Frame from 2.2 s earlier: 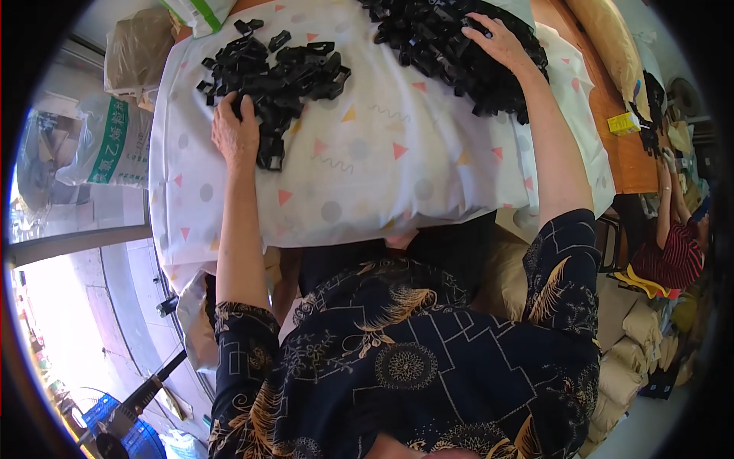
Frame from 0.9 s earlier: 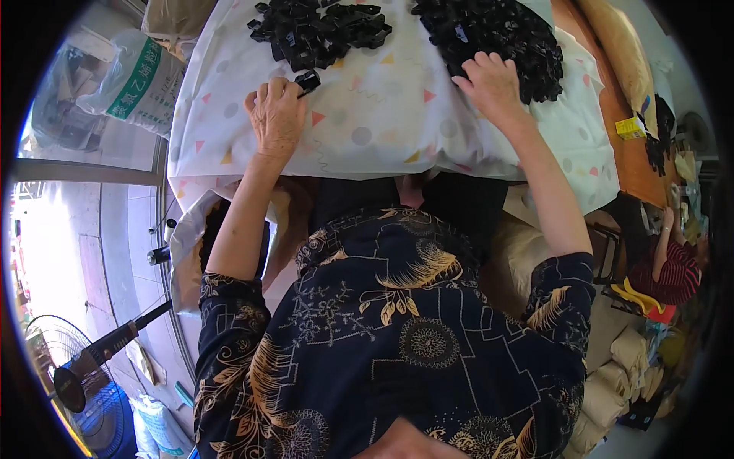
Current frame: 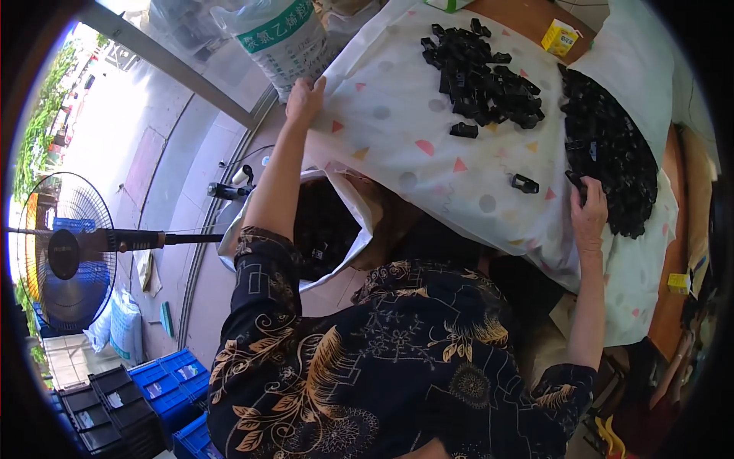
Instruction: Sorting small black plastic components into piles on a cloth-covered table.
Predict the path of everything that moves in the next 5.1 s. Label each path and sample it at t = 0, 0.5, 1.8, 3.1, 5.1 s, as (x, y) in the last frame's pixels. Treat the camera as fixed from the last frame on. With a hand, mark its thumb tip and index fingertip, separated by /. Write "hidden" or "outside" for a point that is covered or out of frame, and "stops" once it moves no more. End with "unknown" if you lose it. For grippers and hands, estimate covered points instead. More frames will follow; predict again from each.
white patterned tablecloth: (482, 166) (485, 162) (528, 201) stops
black plastic shell: (524, 184) (524, 184) (514, 199) (526, 210) (527, 201)
black plastic insert: (576, 184) (558, 182) (533, 206) (529, 223) hidden
left hand: (321, 80)/(301, 79) (314, 78)/(309, 81) (493, 205)/(503, 189) (503, 227)/(517, 208) (493, 215)/(503, 188)
right hand: (578, 188)/(583, 178) (558, 190)/(563, 182) (538, 220)/(534, 202) (530, 238)/(537, 215) (535, 170)/(534, 163)

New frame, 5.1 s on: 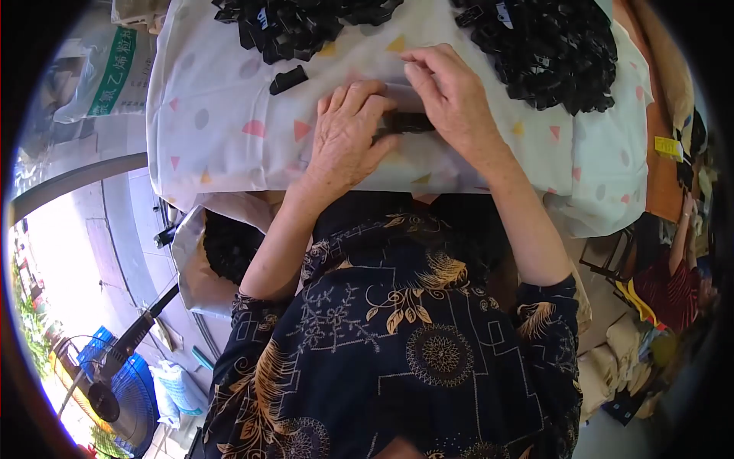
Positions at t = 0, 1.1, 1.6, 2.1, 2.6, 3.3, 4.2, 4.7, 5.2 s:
black plastic shell: (406, 122) (364, 138) stops
black plastic shell: (288, 79) (288, 79) (390, 76) (418, 90) (397, 85) (421, 98) stops
black plastic insert: hidden hidden (533, 95) (449, 93) hidden hidden hidden hidden hidden
left hand: (389, 140)/(385, 105) (297, 113)/(280, 91) (367, 87)/(360, 78) (389, 93)/(409, 77) (400, 102)/(403, 81) (358, 33)/(356, 20) (398, 76)/(395, 54) (406, 83)/(407, 61) (400, 85)/(396, 62)
right hand: (413, 67)/(410, 58) (538, 88)/(541, 67) (526, 100)/(528, 85) (453, 103)/(454, 85) (433, 107)/(419, 85) (507, 108)/(497, 85) (442, 70)/(447, 56) (439, 81)/(421, 63) (454, 91)/(434, 65)

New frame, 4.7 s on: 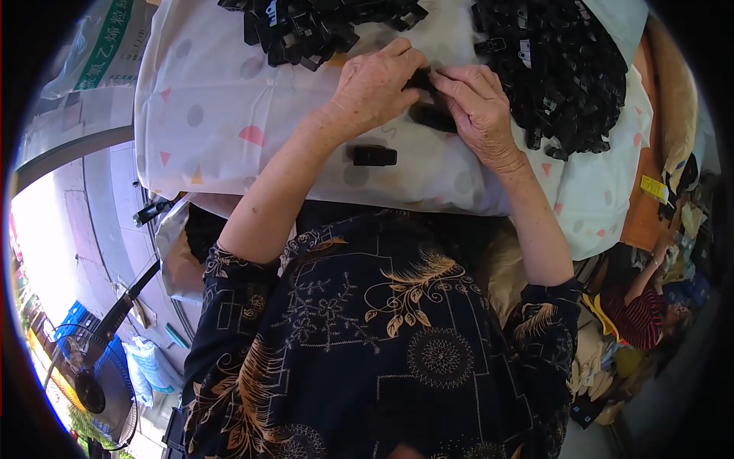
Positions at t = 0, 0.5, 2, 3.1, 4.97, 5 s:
black plastic shell: (420, 79) (434, 89) (430, 129) stops
black plastic shell: hidden hidden (454, 81) (440, 104) stops
left hand: (415, 89)/(420, 68) (409, 90)/(409, 67) (422, 74)/(426, 54) (411, 65)/(407, 39) (422, 78)/(427, 55) (424, 79)/(429, 56)
right hand: (449, 94)/(436, 75) (461, 104)/(448, 79) (484, 103)/(482, 85) (522, 125)/(527, 107) (473, 83)/(470, 65) (472, 82)/(468, 64)

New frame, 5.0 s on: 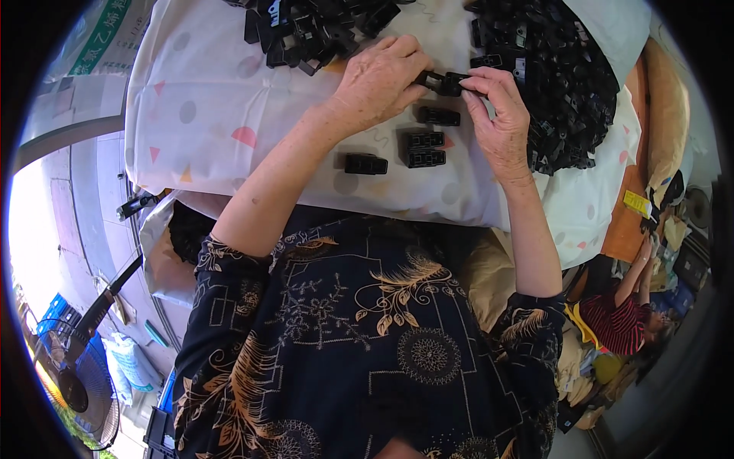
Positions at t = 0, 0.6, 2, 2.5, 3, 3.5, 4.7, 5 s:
black plastic shell: hidden hidden (422, 42) (433, 57) (443, 69) (445, 71) (411, 52) (382, 41)
black plastic insert: hidden hidden (463, 69) (464, 73) (471, 84) (488, 87) hidden hidden
left hand: (417, 89)/(424, 67) (413, 85)/(422, 64) (404, 41)/(420, 22) (410, 49)/(439, 39) (417, 64)/(432, 46) (429, 78)/(433, 61) (400, 61)/(404, 43) (378, 51)/(372, 32)
right hand: (465, 94)/(463, 77) (456, 97)/(437, 76) (477, 71)/(470, 42) (474, 82)/(463, 57) (481, 93)/(476, 76) (496, 98)/(491, 78) (475, 87)/(481, 57) (535, 143)/(543, 130)

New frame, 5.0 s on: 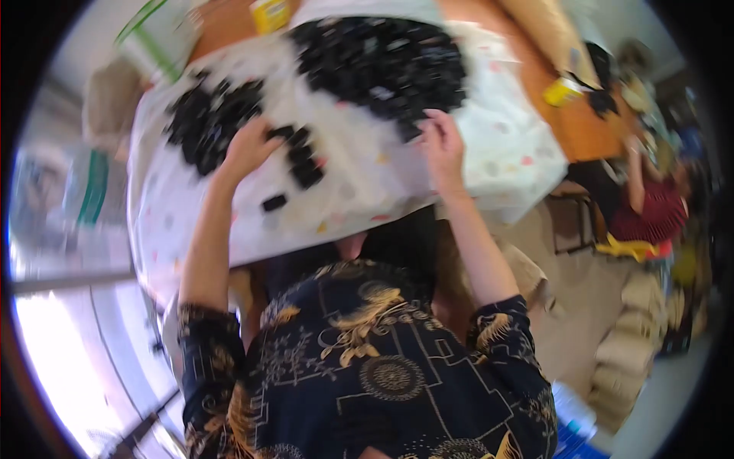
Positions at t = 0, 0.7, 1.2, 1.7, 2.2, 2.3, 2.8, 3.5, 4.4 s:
small pile of black plastic shells: (211, 117) (211, 117) (211, 117) (211, 117) (211, 117) (211, 117) (211, 117) (211, 117) (217, 136)
black plastic shell: (274, 203) (274, 203) (274, 203) (270, 188) (301, 166) (302, 159) (235, 238) hidden hidden
black plastic shell: (280, 133) (307, 124) (309, 125) (301, 126) hidden hidden hidden hidden hidden
left hand: (279, 142)/(270, 130) (288, 137)/(293, 120) (272, 166)/(272, 162) (290, 186)/(277, 173) (301, 169)/(296, 158) (304, 162)/(297, 153) (269, 206)/(260, 203) (206, 237)/(189, 227) (188, 135)/(182, 128)
right hand: (424, 124)/(423, 110) (326, 127)/(305, 114) (323, 135)/(295, 125) (311, 136)/(289, 126) (324, 185)/(315, 155) (324, 175)/(318, 148) (277, 219)/(259, 192) (241, 233)/(232, 228) (229, 115)/(235, 101)

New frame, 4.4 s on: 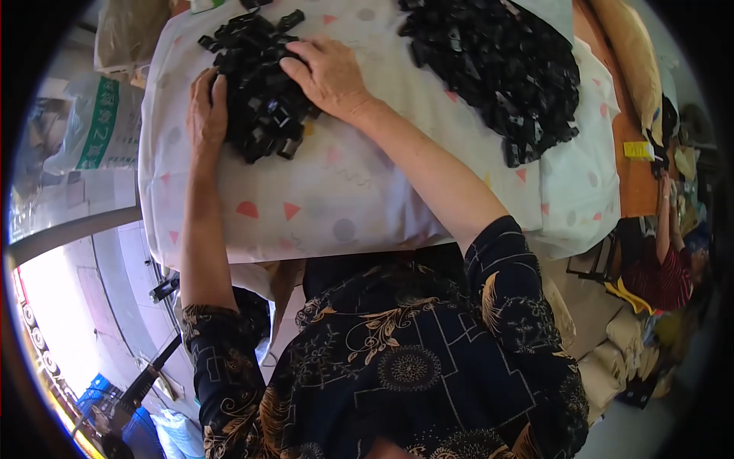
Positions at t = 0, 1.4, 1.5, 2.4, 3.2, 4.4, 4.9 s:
small pile of black plastic shells: (259, 90) (273, 115) stops
black plastic shell: hidden (373, 186) (374, 185) (389, 183) stops
black plastic shell: hidden hidden hidden hidden (400, 143) (398, 158) (398, 158)
left hand: (217, 81)/(209, 70) (372, 196)/(371, 169) (372, 197)/(371, 170) (268, 135)/(288, 108) (387, 145)/(385, 121) (362, 158)/(358, 136) (310, 134)/(308, 116)
right hand: (280, 66)/(289, 48) (410, 183)/(399, 165) (408, 184)/(396, 166) (486, 164)/(486, 145) (487, 151)/(485, 127) (457, 159)/(456, 139) (525, 161)/(528, 144)

